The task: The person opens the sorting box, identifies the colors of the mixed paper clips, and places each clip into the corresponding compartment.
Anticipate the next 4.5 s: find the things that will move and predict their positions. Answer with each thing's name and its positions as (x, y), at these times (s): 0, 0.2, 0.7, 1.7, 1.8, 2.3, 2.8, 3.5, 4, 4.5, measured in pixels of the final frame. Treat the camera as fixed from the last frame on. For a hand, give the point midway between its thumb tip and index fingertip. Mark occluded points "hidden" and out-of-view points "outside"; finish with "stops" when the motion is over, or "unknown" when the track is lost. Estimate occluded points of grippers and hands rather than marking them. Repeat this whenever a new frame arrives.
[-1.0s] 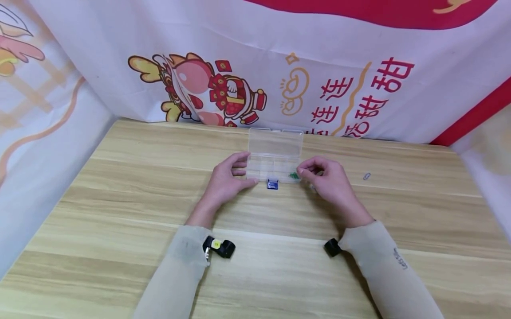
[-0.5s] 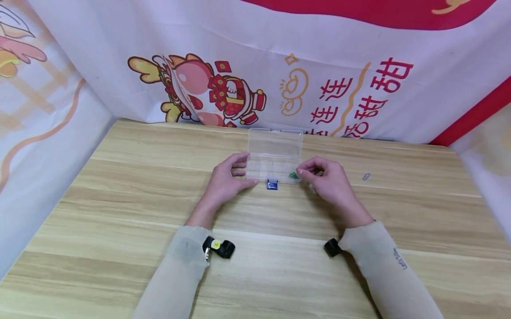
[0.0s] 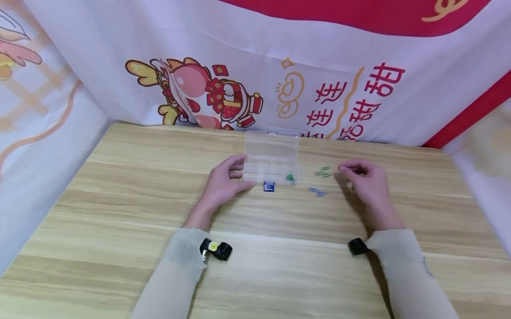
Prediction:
blue paper clip: (361, 178) (361, 178) (362, 179) (363, 176) (366, 174) (370, 170) (370, 170) (348, 168) (310, 162) (291, 163)
right hand: (336, 165) (358, 166) (361, 172) (363, 175) (365, 174) (367, 170) (367, 169) (347, 167) (310, 162) (293, 163)

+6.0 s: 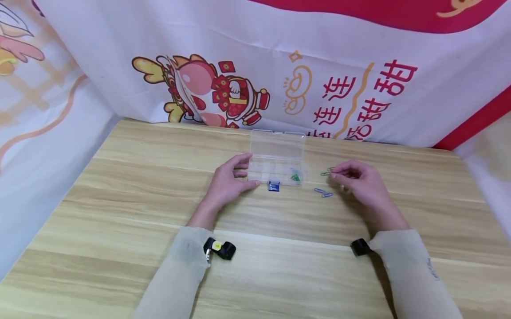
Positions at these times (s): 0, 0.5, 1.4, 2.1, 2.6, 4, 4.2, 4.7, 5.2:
blue paper clip: (327, 195) (327, 195) (326, 194) (326, 191) (327, 190) (342, 171) stops
right hand: (328, 173) (334, 180) (325, 191) (327, 189) (327, 190) (341, 171) stops

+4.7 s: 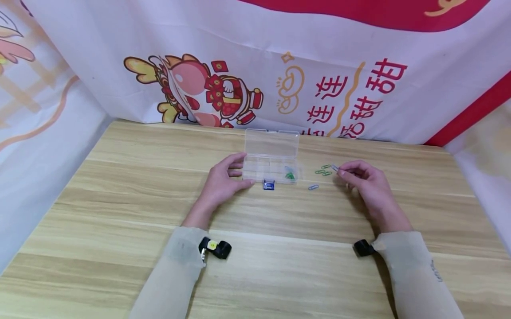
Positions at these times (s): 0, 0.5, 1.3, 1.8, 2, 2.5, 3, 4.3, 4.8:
blue paper clip: (335, 167) (334, 167) (308, 159) (292, 158) (290, 160) (290, 167) (289, 168) hidden hidden
right hand: (335, 169) (333, 168) (308, 158) (293, 159) (292, 160) (291, 161) (293, 161) (310, 185) (312, 186)

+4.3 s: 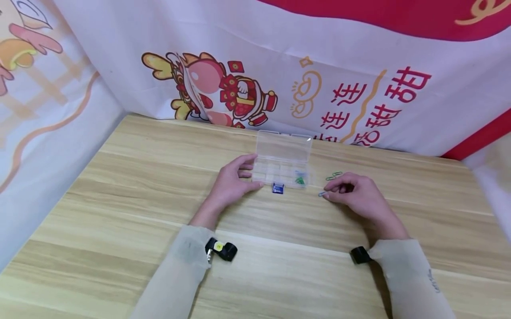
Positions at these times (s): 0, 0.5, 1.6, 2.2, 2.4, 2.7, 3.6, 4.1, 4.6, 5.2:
blue paper clip: (323, 193) (322, 192) (327, 185) (335, 177) (336, 175) (337, 174) (314, 170) (303, 170) stops
right hand: (321, 191) (322, 192) (326, 186) (335, 178) (336, 177) (336, 175) (314, 171) (305, 170) (306, 170) (322, 170)

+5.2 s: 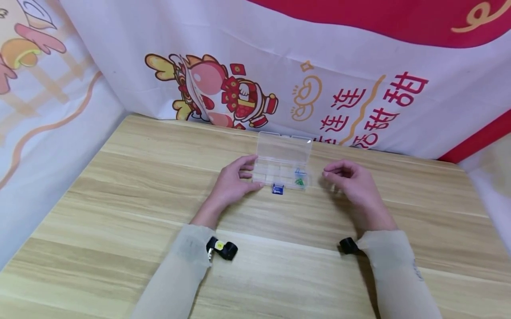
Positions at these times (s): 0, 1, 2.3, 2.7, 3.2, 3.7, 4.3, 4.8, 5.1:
green paper clip: hidden (333, 182) (333, 180) (333, 181) (333, 182) (336, 182) (345, 175) (341, 174) (326, 177)
right hand: (321, 171) (340, 177) (333, 180) (333, 181) (334, 182) (336, 181) (343, 174) (339, 173) (326, 176)

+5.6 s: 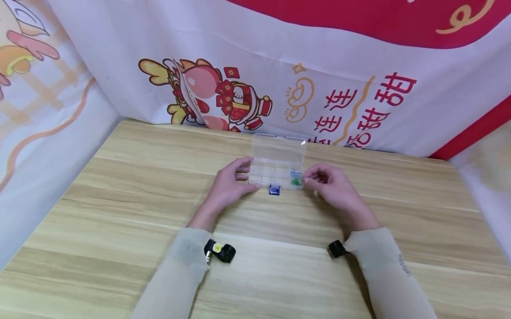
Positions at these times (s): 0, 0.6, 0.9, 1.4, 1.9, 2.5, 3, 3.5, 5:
green paper clip: (331, 175) (331, 175) (331, 175) (331, 175) (331, 175) (330, 176) (330, 176) (332, 177) (337, 164)
right hand: (301, 179) (299, 179) (307, 179) (338, 174) (338, 173) (330, 175) (331, 177) (332, 178) (336, 164)

